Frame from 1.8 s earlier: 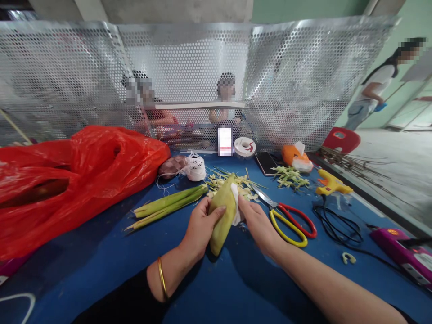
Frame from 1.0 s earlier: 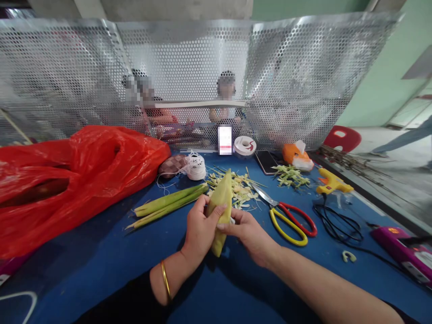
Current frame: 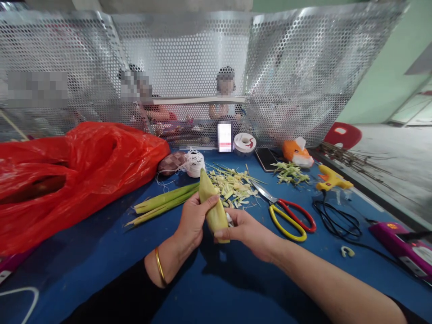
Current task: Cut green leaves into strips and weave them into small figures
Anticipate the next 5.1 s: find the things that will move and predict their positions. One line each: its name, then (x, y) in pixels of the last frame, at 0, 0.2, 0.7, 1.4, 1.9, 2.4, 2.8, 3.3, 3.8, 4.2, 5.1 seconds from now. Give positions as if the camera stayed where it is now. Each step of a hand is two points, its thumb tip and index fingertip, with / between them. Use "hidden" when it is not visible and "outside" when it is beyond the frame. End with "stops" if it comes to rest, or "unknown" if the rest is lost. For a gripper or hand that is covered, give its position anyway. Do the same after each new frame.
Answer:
broad pale green leaf: (213, 207) (213, 205) (210, 201) (202, 198) (208, 197) (215, 195) (210, 199) (213, 198) (215, 199) (215, 198) (210, 195)
crumpled white tissue: (229, 218) (234, 214) (233, 214) (231, 215) (239, 202) (245, 192) stops
small leaf scrap: hidden hidden hidden hidden hidden hidden hidden (237, 199) (278, 166) (251, 181) hidden
left hand: (221, 195)/(215, 195) (218, 193)/(212, 194) (215, 191)/(209, 192) (204, 185)/(198, 187) (210, 195)/(209, 195) (226, 199)/(221, 200) (218, 202)/(217, 199) (214, 203)/(215, 201) (216, 207)/(217, 204) (219, 204)/(219, 201) (229, 213)/(228, 211)
right hand: (214, 233)/(215, 226) (215, 219)/(222, 227) (221, 206)/(231, 229) (218, 213)/(227, 228) (221, 217)/(222, 195) (232, 200)/(231, 204) (229, 204)/(230, 211) (233, 201)/(237, 209) (282, 164)/(279, 172) (256, 180)/(251, 182) (229, 209)/(231, 215)

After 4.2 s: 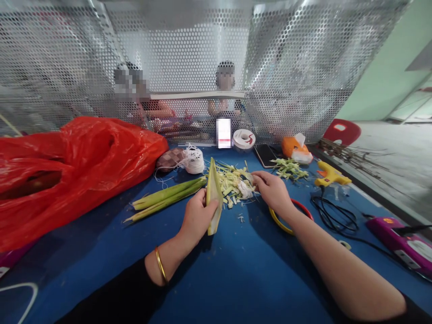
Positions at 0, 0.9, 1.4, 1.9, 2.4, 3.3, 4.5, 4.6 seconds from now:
broad pale green leaf: (214, 194) (208, 191) (210, 186) (211, 185) (210, 182) (216, 183) (222, 179) (221, 181)
left hand: (217, 200)/(217, 198) (227, 209)/(226, 207) (221, 202)/(217, 197) (226, 209)/(228, 205) (225, 209)/(226, 203) (229, 216)/(229, 210) (222, 205)/(224, 206) (222, 205)/(223, 205)
right hand: (254, 176)/(250, 178) (227, 205)/(229, 211) (227, 202)/(231, 207) (225, 202)/(229, 208) (222, 206)/(228, 210) (221, 215)/(230, 217) (224, 207)/(232, 216) (224, 207)/(233, 215)

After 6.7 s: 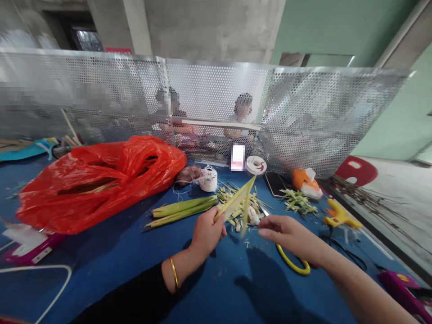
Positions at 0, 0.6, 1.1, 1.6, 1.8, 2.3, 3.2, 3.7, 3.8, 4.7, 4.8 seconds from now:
broad pale green leaf: (236, 200) (239, 217) (232, 213) (223, 233) (224, 228) (229, 203) (228, 205) (229, 204) stops
pale green leaf strip: (246, 212) (239, 240) (249, 260) (258, 217) (261, 211) stops
left hand: (224, 214)/(223, 223) (235, 227)/(237, 222) (223, 214)/(225, 216) (229, 216)/(227, 219) (226, 212)/(224, 213) (240, 229)/(235, 228) (238, 234)/(238, 235) stops
right hand: (257, 230)/(260, 235) (244, 216)/(250, 225) (245, 224)/(251, 235) (260, 197)/(267, 205) (244, 217)/(246, 219) (236, 230)/(240, 237) (235, 227)/(239, 233) (235, 227)/(240, 235) stops

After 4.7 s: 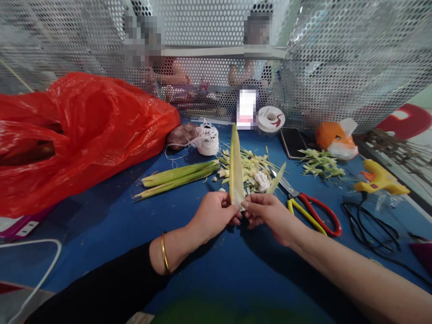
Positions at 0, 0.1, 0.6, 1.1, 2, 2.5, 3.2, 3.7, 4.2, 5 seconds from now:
broad pale green leaf: (236, 173) (234, 173) (232, 170) (235, 172) (232, 172) (241, 175) (258, 181) (251, 177) (243, 165) (234, 173)
left hand: (241, 206)/(244, 207) (241, 206)/(243, 205) (239, 206)/(238, 207) (236, 211)/(237, 214) (242, 209)/(242, 208) (242, 209)/(244, 212) (241, 203)/(241, 204) (236, 195)/(236, 203) (226, 188)/(230, 191) (223, 187)/(228, 191)
right hand: (238, 202)/(246, 211) (238, 202)/(245, 210) (243, 206)/(241, 215) (245, 211)/(249, 219) (244, 204)/(244, 208) (245, 200)/(254, 211) (248, 208)/(251, 217) (240, 217)/(251, 226) (247, 225)/(260, 241) unknown

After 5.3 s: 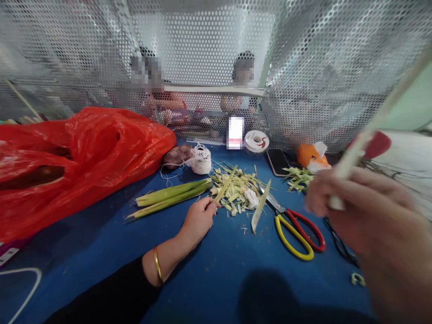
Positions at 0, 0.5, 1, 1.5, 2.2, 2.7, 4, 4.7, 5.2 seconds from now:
broad pale green leaf: (222, 193) (216, 195) (226, 185) (228, 169) (229, 165) (227, 167) (234, 167) (233, 162) (235, 167)
thin pale leaf strip: (282, 177) (255, 172) stops
left hand: (217, 204)/(221, 207) (220, 206)/(221, 204) (234, 193)/(232, 190) (230, 177)/(227, 176) (235, 187)/(233, 191) (239, 194)/(238, 198) (240, 189)/(240, 197) (242, 190)/(239, 196) (241, 196)/(242, 199)

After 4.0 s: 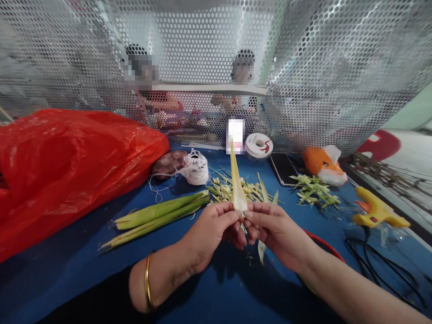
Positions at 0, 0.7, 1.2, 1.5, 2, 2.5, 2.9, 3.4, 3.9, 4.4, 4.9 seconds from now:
broad pale green leaf: (236, 183) (235, 176) (238, 183) (236, 183) (232, 182) (233, 183) (234, 184) (241, 185) (247, 181) (235, 192) (237, 188)
left hand: (245, 213)/(245, 223) (247, 213)/(243, 220) (246, 223)/(247, 225) (246, 223)/(247, 225) (238, 212)/(240, 217) (241, 215)/(239, 220) (239, 215)/(241, 222) (243, 215)/(249, 222) (240, 214)/(242, 222) (233, 207)/(238, 212) (233, 207)/(238, 211)
right hand: (241, 212)/(242, 218) (241, 210)/(247, 218) (239, 218)/(244, 224) (239, 217)/(245, 225) (238, 216)/(245, 223) (239, 219)/(242, 226) (236, 219)/(245, 228) (236, 215)/(242, 228) (240, 212)/(239, 227) (233, 220)/(239, 233) (235, 219)/(245, 232)

